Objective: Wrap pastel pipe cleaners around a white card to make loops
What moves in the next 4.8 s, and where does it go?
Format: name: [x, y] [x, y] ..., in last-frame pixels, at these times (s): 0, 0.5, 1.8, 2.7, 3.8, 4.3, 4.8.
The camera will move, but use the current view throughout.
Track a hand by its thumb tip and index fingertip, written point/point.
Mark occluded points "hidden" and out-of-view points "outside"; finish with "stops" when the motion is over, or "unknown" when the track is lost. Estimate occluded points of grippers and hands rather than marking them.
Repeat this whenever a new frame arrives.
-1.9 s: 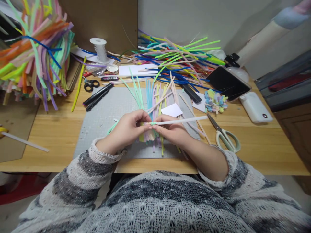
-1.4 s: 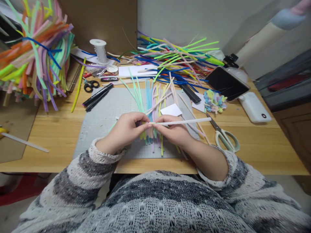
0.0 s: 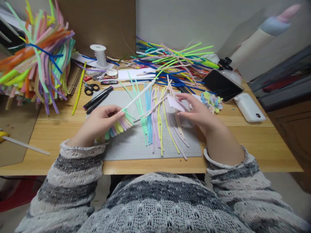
pastel pipe cleaner loops on a white stem: [118, 123] [118, 120] [118, 120] [114, 119] [111, 115] [113, 117] [115, 118]
small white card: [176, 105] [192, 91] [183, 104] stops
pale pink pipe cleaner: [152, 109] [152, 109] [152, 109] [152, 105] [123, 82] [129, 83] [129, 83]
left hand: [126, 114]/[125, 117] [123, 111]/[122, 114] [124, 112]/[122, 117] [117, 108]/[118, 111] [114, 105]/[115, 109] [116, 107]/[117, 111] [118, 109]/[119, 112]
right hand: [176, 113]/[175, 98] [189, 95]/[192, 91] [180, 120]/[183, 123] [166, 86]/[160, 86] [133, 81]/[129, 79] [143, 72]/[142, 73] [189, 130]/[194, 131]

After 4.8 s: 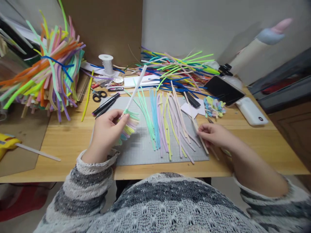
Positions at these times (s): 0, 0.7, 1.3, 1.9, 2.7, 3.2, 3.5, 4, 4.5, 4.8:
pastel pipe cleaner loops on a white stem: [126, 124] [126, 124] [129, 125] [130, 128] [130, 128] [134, 126] [146, 124] [159, 132] stops
light blue pipe cleaner: hidden hidden hidden hidden [157, 121] [239, 75] [209, 112] [201, 135] stops
pale peach pipe cleaner: [196, 126] [205, 138] hidden hidden hidden [205, 137] stops
left hand: [129, 116]/[129, 118] [129, 115]/[129, 117] [133, 118]/[132, 120] [133, 119]/[133, 122] [134, 120]/[134, 122] [136, 119]/[137, 120] [148, 118]/[149, 114] [162, 123]/[162, 120] [162, 125]/[162, 123] [163, 125]/[162, 124]
right hand: [195, 134]/[201, 135] [187, 114]/[188, 111] [164, 134]/[160, 137] [163, 135]/[162, 140] [170, 121]/[167, 121] [226, 111]/[226, 113] [201, 118]/[193, 118] [171, 128]/[167, 129] [170, 129]/[167, 129] [168, 130]/[167, 133]

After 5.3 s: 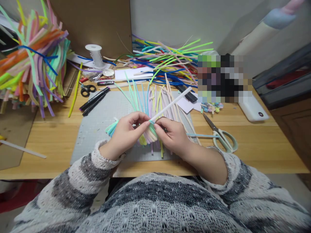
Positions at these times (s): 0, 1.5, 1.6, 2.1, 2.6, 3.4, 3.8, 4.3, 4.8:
pastel pipe cleaner loops on a white stem: [147, 132] [145, 139] [145, 139] [144, 132] [144, 137] [147, 136] stops
light blue pipe cleaner: [190, 135] [196, 140] [196, 140] [198, 141] [192, 138] [158, 109] [140, 100] [174, 89] [141, 89]
left hand: [150, 123]/[151, 122] [152, 129]/[150, 130] [152, 128]/[150, 129] [151, 126]/[150, 128] [151, 129]/[148, 132] [150, 134]/[150, 137] [150, 132]/[150, 134] [151, 131]/[151, 133] [152, 128]/[149, 131]
right hand: [155, 127]/[153, 129] [153, 134]/[151, 132] [152, 133]/[150, 132] [153, 130]/[152, 132] [153, 132]/[150, 133] [155, 140]/[151, 137] [154, 135]/[152, 135] [151, 129]/[156, 131] [154, 133]/[148, 133]

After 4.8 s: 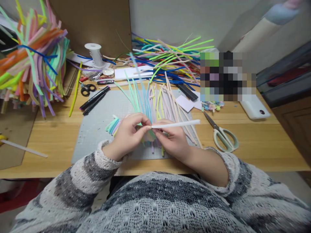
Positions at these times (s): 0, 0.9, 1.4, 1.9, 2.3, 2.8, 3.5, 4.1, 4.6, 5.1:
pastel pipe cleaner loops on a white stem: [147, 134] [143, 137] [143, 137] [147, 135] [146, 135] [146, 137] [147, 138] [148, 139] [145, 138] [142, 138]
light blue pipe cleaner: [141, 87] [127, 96] [124, 91] [75, 150] [75, 111] [77, 115] [79, 126] [79, 133] [117, 181] [132, 187]
right hand: [154, 131]/[148, 131] [150, 129]/[150, 132] [150, 129]/[150, 131] [153, 126]/[153, 127] [152, 125]/[151, 127] [152, 127]/[151, 127] [152, 127]/[155, 129] [155, 127]/[158, 131] [153, 126]/[155, 129] [152, 128]/[152, 131]

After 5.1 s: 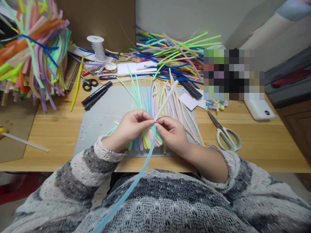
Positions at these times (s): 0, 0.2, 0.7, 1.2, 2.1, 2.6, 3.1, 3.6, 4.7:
pastel pipe cleaner loops on a white stem: [145, 135] [145, 135] [145, 133] [147, 131] [139, 118] [145, 120] [143, 119] [144, 120] [146, 124]
light blue pipe cleaner: [135, 183] [135, 183] [139, 183] [139, 183] [185, 159] [181, 168] [184, 161] [173, 114] [177, 117]
left hand: [156, 122]/[152, 123] [155, 122]/[152, 122] [155, 121]/[153, 121] [153, 121]/[152, 123] [142, 105]/[141, 107] [143, 110]/[144, 110] [141, 107]/[141, 108] [142, 109]/[142, 109] [144, 112]/[145, 113]
right hand: [156, 125]/[155, 128] [156, 126]/[154, 128] [152, 125]/[153, 124] [155, 128]/[157, 130] [159, 117]/[158, 119] [149, 123]/[156, 132] [158, 115]/[156, 127] [155, 115]/[158, 128] [153, 124]/[157, 129]

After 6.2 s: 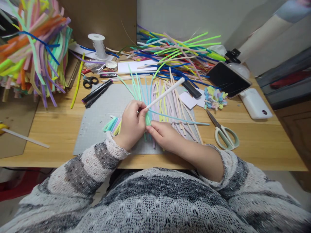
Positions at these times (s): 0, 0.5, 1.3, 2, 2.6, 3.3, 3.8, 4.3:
pastel pipe cleaner loops on a white stem: [146, 120] [146, 120] [147, 120] [144, 124] [144, 126] [144, 131] [143, 135] [142, 138]
small white card: [188, 100] [188, 100] [188, 100] [186, 98] [182, 99] [169, 124] [168, 128] [166, 130]
light blue pipe cleaner: [178, 120] [179, 120] [180, 120] [177, 130] [177, 134] [175, 144] [173, 153] [172, 156]
left hand: [145, 110]/[146, 111] [145, 110]/[146, 111] [147, 112]/[149, 114] [146, 112]/[147, 114] [150, 114]/[149, 115] [154, 119]/[151, 121] [155, 125]/[152, 127] [154, 129]/[150, 131]
right hand: [147, 128]/[154, 135] [146, 129]/[153, 134] [146, 128]/[146, 138] [185, 103]/[187, 97] [184, 103]/[184, 98] [167, 121]/[167, 120] [164, 123]/[162, 122] [163, 126]/[159, 126]

